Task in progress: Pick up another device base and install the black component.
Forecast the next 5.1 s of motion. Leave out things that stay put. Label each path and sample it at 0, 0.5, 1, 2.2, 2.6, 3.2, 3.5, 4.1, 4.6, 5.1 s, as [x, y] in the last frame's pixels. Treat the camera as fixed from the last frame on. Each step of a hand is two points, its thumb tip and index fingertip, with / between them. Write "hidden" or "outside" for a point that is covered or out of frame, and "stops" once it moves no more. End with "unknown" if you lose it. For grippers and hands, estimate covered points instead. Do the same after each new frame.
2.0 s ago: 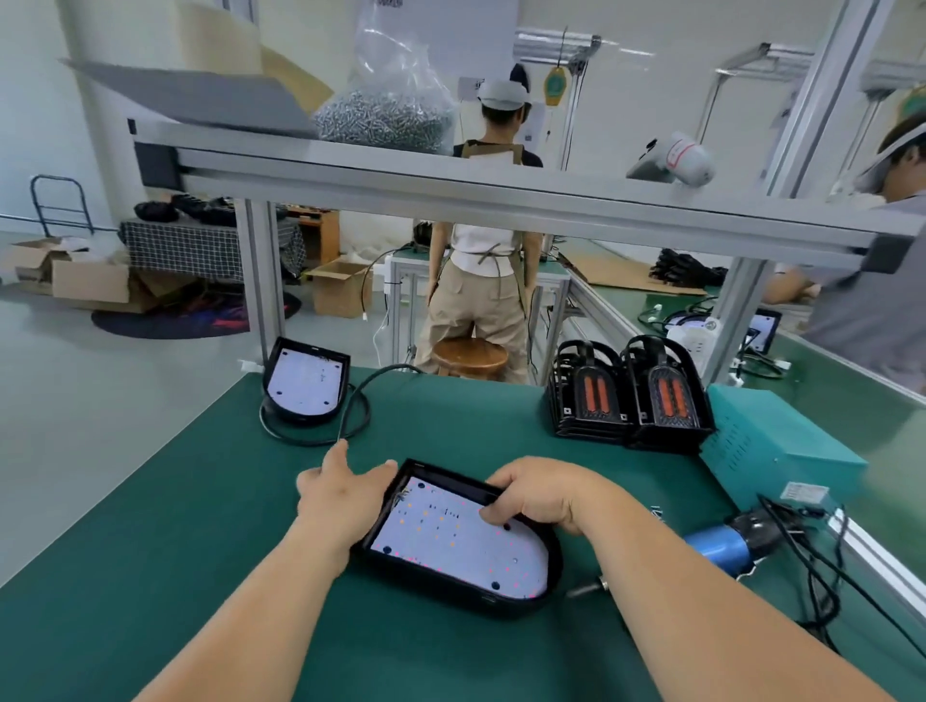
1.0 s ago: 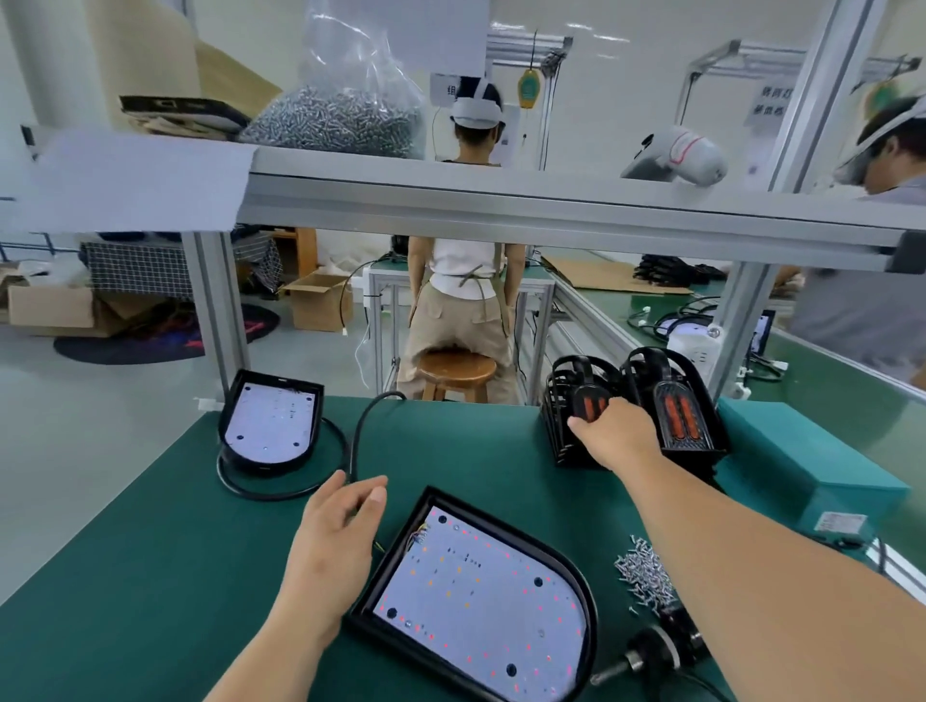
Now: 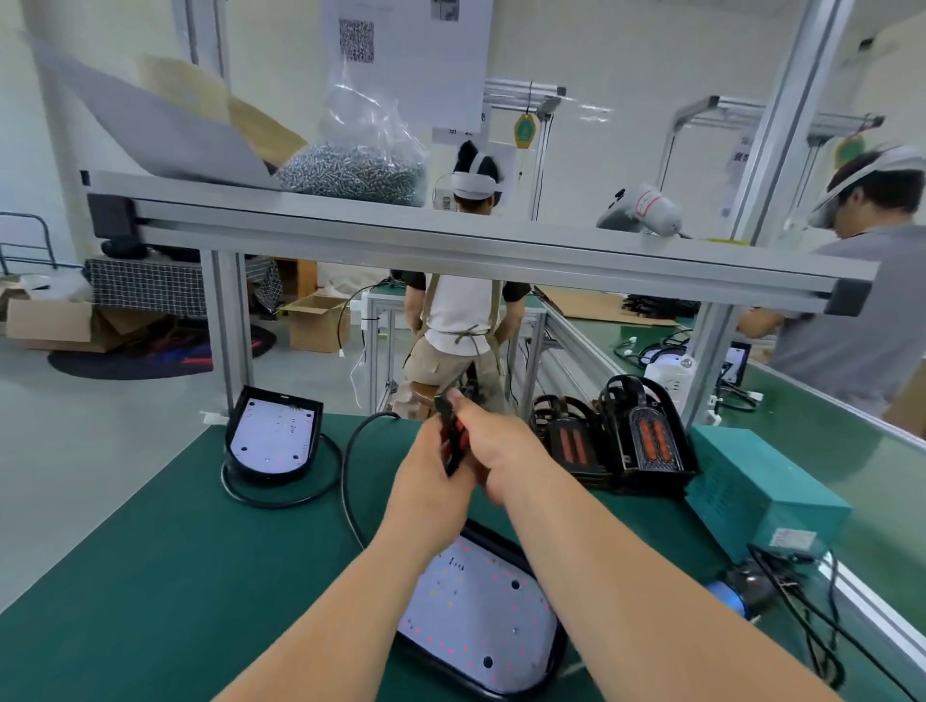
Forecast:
black device base with white LED board: [475, 605] [475, 605] [475, 605] [466, 519] [468, 533] [460, 510] [452, 510] [469, 551] [471, 565] [466, 589]
black frame component with two orange strips: [450, 431] [451, 459] [463, 567] [465, 510] [468, 523] [462, 500] [453, 498] [470, 542] [472, 555] [466, 577]
left hand: [477, 452]/[477, 419] [391, 414]/[419, 427] [400, 469]/[409, 473] [415, 470]/[390, 473] [433, 498]/[460, 507] [450, 583]/[464, 538] [448, 554]/[461, 531] [471, 536]/[462, 522] [462, 513]/[474, 527] [460, 522]/[461, 517]
right hand: [440, 391]/[448, 423] [481, 401]/[477, 396] [464, 474]/[446, 464] [514, 464]/[498, 502] [521, 489]/[505, 513] [471, 506]/[477, 498] [449, 554]/[467, 504] [475, 501]/[476, 513] [474, 509]/[479, 516] [470, 513]/[464, 530]

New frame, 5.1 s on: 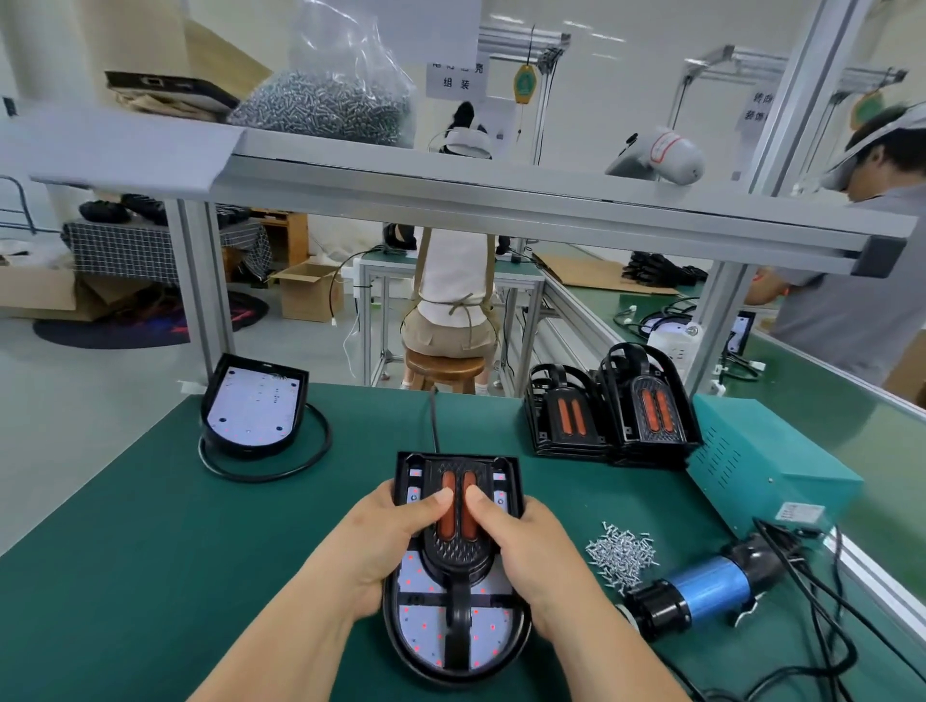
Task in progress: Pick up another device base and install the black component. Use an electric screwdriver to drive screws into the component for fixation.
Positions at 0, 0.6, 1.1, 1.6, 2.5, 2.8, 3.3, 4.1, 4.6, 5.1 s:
black device base with white LED board: [457, 567] [456, 570] [471, 571] [470, 568] [469, 573] [478, 597] [485, 609] stops
black frame component with two orange strips: [457, 556] [457, 565] [472, 574] [473, 572] [479, 563] [499, 599] [564, 635] stops
blue and black electric screwdriver: [709, 588] [709, 588] [709, 588] [708, 589] [736, 522] [732, 547] [776, 559] [792, 562] [787, 562] [776, 559]
left hand: [452, 498]/[452, 492] [454, 507]/[455, 519] [446, 488]/[472, 516] [442, 483]/[467, 510] [461, 525]/[442, 480] [468, 556]/[447, 501] [600, 582]/[597, 568] [596, 562]/[598, 575] [609, 558]/[592, 575] [588, 513]/[600, 495]
right hand: [462, 489]/[456, 506] [465, 481]/[512, 527] [663, 503]/[725, 527] [688, 561]/[763, 554] [759, 476]/[724, 488] [745, 499]/[715, 505] [784, 512]/[747, 514] [805, 522]/[759, 512] [803, 522]/[751, 510] [780, 516]/[746, 506]

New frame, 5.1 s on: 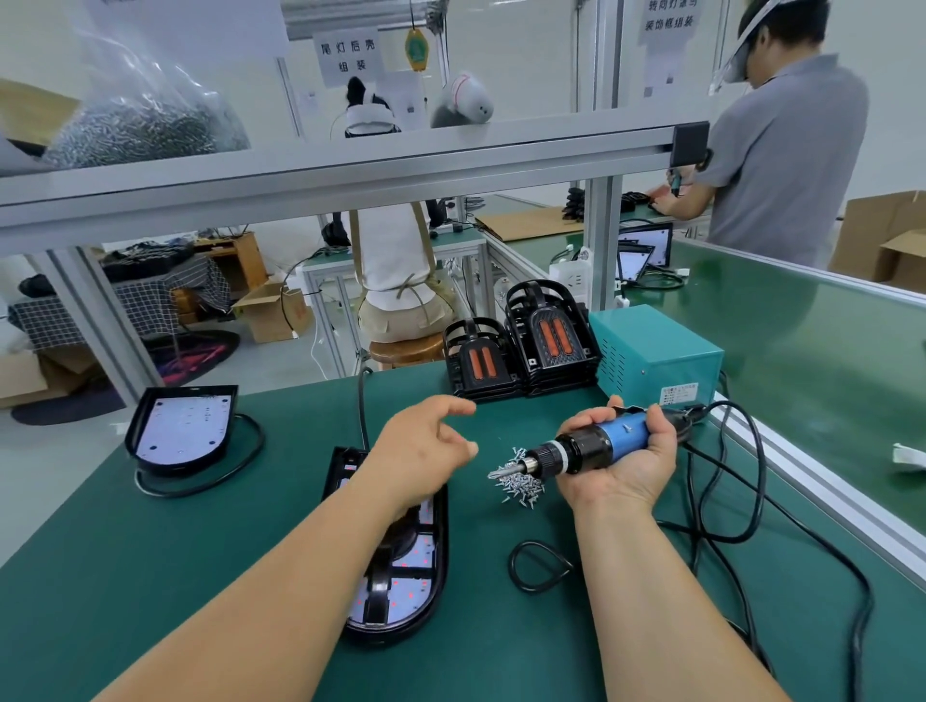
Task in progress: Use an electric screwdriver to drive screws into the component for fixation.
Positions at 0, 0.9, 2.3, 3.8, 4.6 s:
left hand: [472, 441]/[476, 423] [462, 440]/[462, 440] [460, 451]/[466, 464] [459, 450]/[445, 436] [376, 454]/[332, 453]

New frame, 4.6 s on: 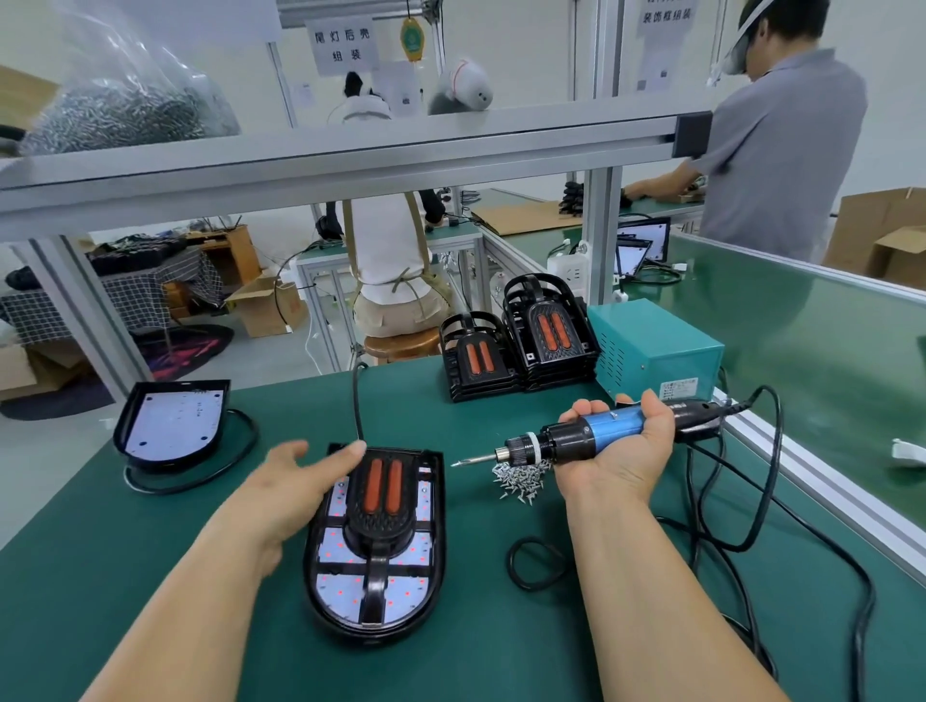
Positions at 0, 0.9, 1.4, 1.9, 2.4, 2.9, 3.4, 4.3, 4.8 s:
blue and black electric screwdriver: [613, 426] [557, 380] [528, 379] [494, 369] [517, 393] [491, 387] [491, 389] [529, 391] [607, 419]
small silver screw: [457, 463] [428, 458] [428, 468] [414, 471] [417, 471] [406, 472] [407, 472] hidden hidden
left hand: [372, 450]/[327, 448] [395, 512]/[334, 436] [394, 510]/[333, 437] [395, 510]/[332, 435] [395, 510]/[334, 435] [395, 509]/[336, 433] [395, 510]/[338, 436] [397, 511]/[336, 437] [390, 475]/[311, 397]
right hand: [633, 385]/[614, 400] [558, 335]/[568, 346] [521, 333]/[537, 340] [482, 326]/[496, 327] [514, 349]/[527, 349] [476, 348]/[495, 346] [476, 348]/[495, 356] [527, 349]/[540, 348] [627, 374]/[614, 398]

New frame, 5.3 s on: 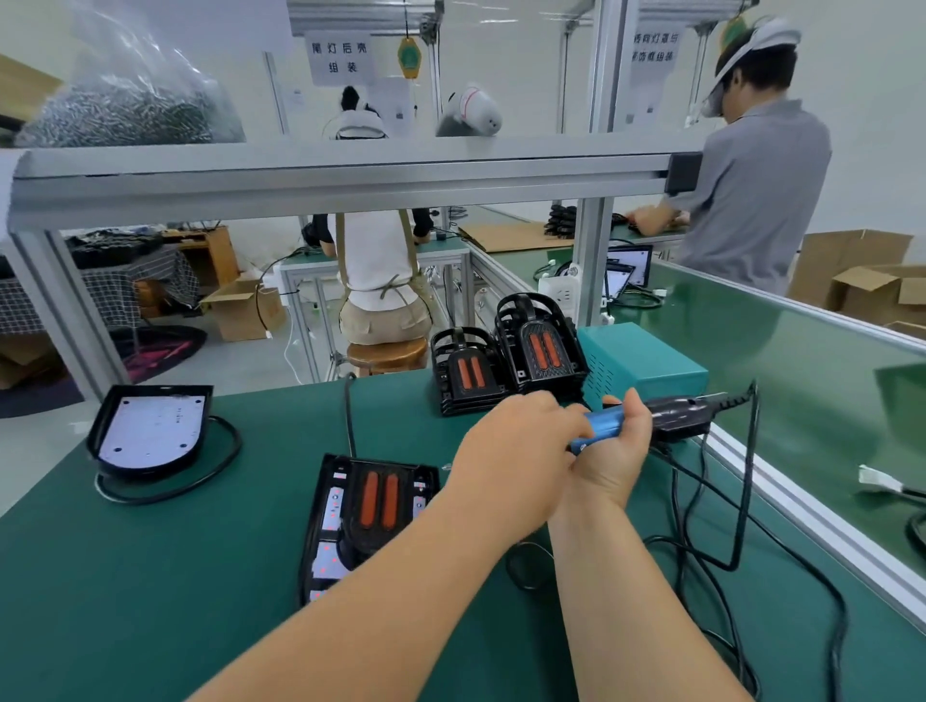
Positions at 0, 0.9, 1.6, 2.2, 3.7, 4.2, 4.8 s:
blue and black electric screwdriver: [608, 424] [599, 433] [613, 426] [614, 414] [422, 376] [390, 396] [392, 398]
small silver screw: hidden hidden [453, 443] [460, 444] [327, 470] [304, 473] [302, 476]
left hand: [566, 439]/[588, 423] [512, 378]/[508, 400] [444, 437]/[456, 441] [456, 429]/[457, 450] [371, 532]/[375, 488] stops
right hand: [620, 386]/[599, 402] [618, 389]/[604, 409] [639, 383]/[617, 399] [639, 372]/[621, 388] [411, 331]/[430, 336] [378, 353]/[398, 354] [394, 349]/[396, 353]

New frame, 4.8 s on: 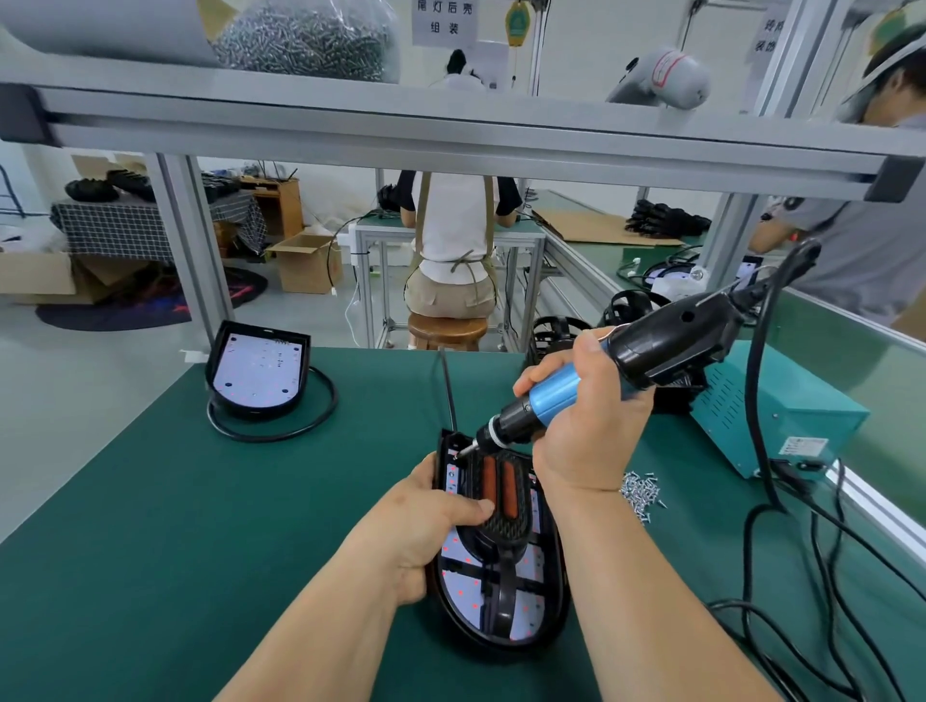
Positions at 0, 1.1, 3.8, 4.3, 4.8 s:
blue and black electric screwdriver: [567, 388] [560, 388] [771, 479] [776, 480] [777, 473]
left hand: [486, 521]/[491, 474] [486, 520]/[488, 479] [591, 457]/[596, 465] [590, 462]/[593, 460] [585, 461]/[586, 455]
right hand: [577, 335]/[581, 340] [562, 330]/[571, 344] [801, 445]/[750, 451] [818, 440]/[778, 460] [816, 431]/[778, 447]

